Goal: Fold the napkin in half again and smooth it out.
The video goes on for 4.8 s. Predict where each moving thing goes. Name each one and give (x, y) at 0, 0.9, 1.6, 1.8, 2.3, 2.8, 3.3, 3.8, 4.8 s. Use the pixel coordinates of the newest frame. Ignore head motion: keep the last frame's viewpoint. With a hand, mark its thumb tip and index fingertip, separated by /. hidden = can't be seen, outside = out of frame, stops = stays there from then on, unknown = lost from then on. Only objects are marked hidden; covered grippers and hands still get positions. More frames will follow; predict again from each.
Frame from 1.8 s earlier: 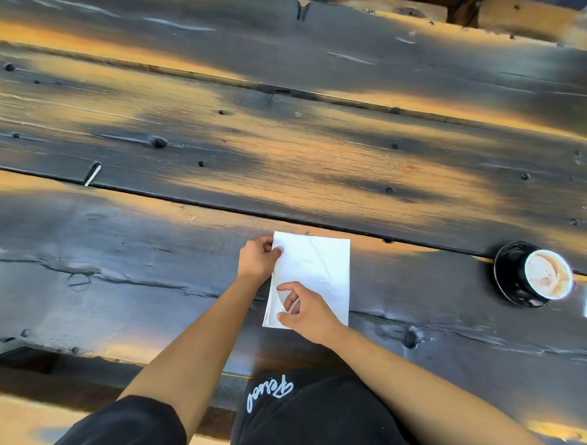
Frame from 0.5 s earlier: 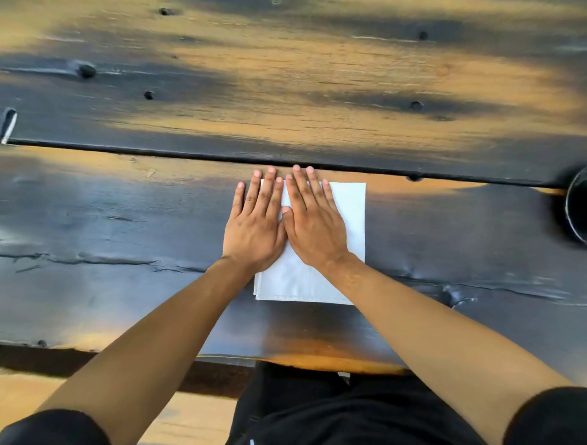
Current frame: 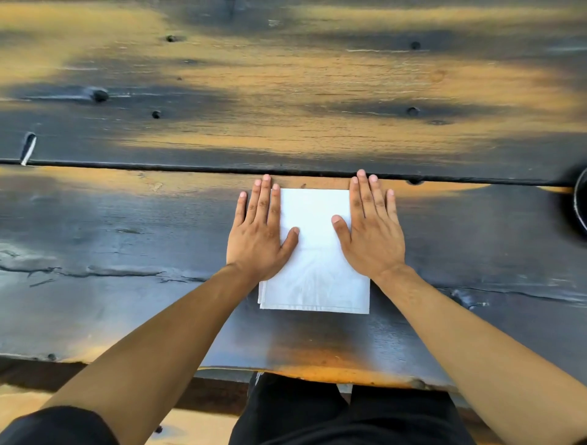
white cloth napkin: (316, 250) (322, 236) stops
left hand: (293, 226)/(270, 185) (278, 185)/(262, 170) (286, 178)/(287, 178) (288, 175)/(285, 181) (285, 179)/(274, 177) (288, 205)/(286, 176) (291, 209)/(277, 175) (298, 251)/(287, 218) (301, 252)/(287, 216)
right hand: (341, 214)/(362, 180) (342, 188)/(344, 167) (337, 175)/(341, 179) (347, 172)/(363, 181) (355, 174)/(368, 172) (299, 196)/(302, 172) (343, 207)/(365, 171) (304, 238)/(313, 205) (338, 219)/(356, 183)

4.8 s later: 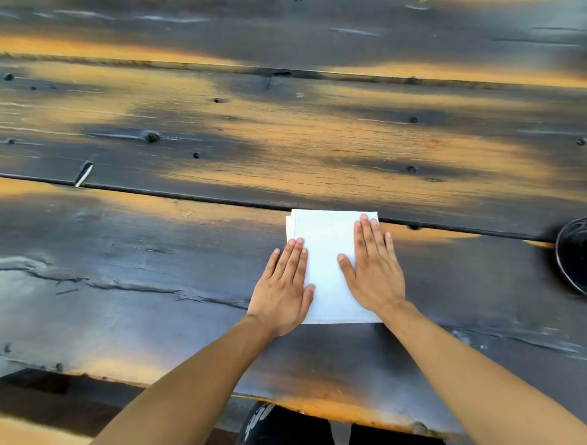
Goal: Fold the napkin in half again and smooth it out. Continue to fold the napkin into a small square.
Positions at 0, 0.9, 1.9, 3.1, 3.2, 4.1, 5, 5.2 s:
white cloth napkin: (333, 266) (333, 266) (334, 266) (341, 283) (341, 284) (336, 279) stops
left hand: (311, 282)/(300, 247) (315, 252)/(306, 219) (295, 324)/(294, 314) (300, 291)/(289, 304) (301, 282)/(287, 296) (295, 267)/(280, 269) (293, 272)/(288, 248) (295, 272)/(289, 249)
right hand: (345, 254)/(363, 224) (353, 239)/(370, 210) (383, 319)/(376, 312) (403, 286)/(401, 296) (402, 283)/(401, 292) (377, 252)/(392, 264) (315, 275)/(324, 244) (338, 274)/(353, 241)

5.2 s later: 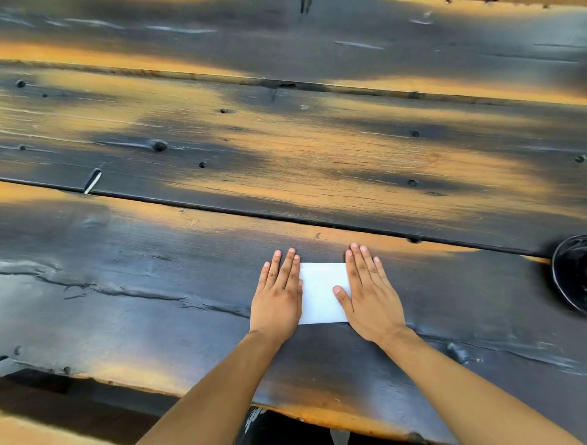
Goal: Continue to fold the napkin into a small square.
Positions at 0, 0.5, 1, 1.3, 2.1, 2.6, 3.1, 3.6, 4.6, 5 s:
left hand: (297, 282)/(292, 259) (293, 305)/(287, 274) (291, 306)/(284, 274) (291, 306)/(284, 274) (292, 305)/(285, 273) (281, 310)/(275, 302) (300, 317)/(294, 317) (277, 329)/(287, 313) (295, 317)/(302, 311) (299, 284)/(289, 302)
right hand: (339, 285)/(354, 253) (324, 280)/(336, 252) (331, 289)/(341, 258) (361, 283)/(373, 257) (354, 277)/(374, 248) (350, 322)/(353, 298) (314, 334)/(322, 310) (326, 319)/(324, 308) (348, 326)/(340, 315) (348, 288)/(349, 298)

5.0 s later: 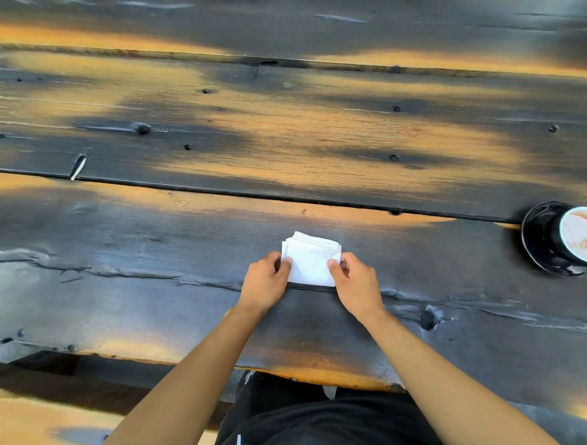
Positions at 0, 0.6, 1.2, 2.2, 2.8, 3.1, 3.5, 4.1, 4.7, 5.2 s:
white cloth napkin: (311, 261) (312, 262) (311, 262) (308, 262) (308, 262) (308, 262) (308, 262) (308, 262) (309, 262) (317, 275)
left hand: (287, 258)/(278, 275) (292, 259)/(282, 275) (242, 256)/(231, 245) (212, 263)/(194, 243) (210, 264)/(195, 243) (210, 264)/(195, 243) (211, 265)/(195, 244) (211, 265)/(195, 244) (265, 259)/(267, 256) (299, 270)/(298, 267)
right hand: (333, 260)/(334, 269) (332, 245)/(342, 259) (320, 241)/(325, 226) (299, 246)/(313, 217) (264, 247)/(276, 215) (267, 248)/(274, 215) (280, 242)/(288, 213) (286, 243)/(294, 216) (337, 259)/(337, 251) (340, 276)/(338, 274)

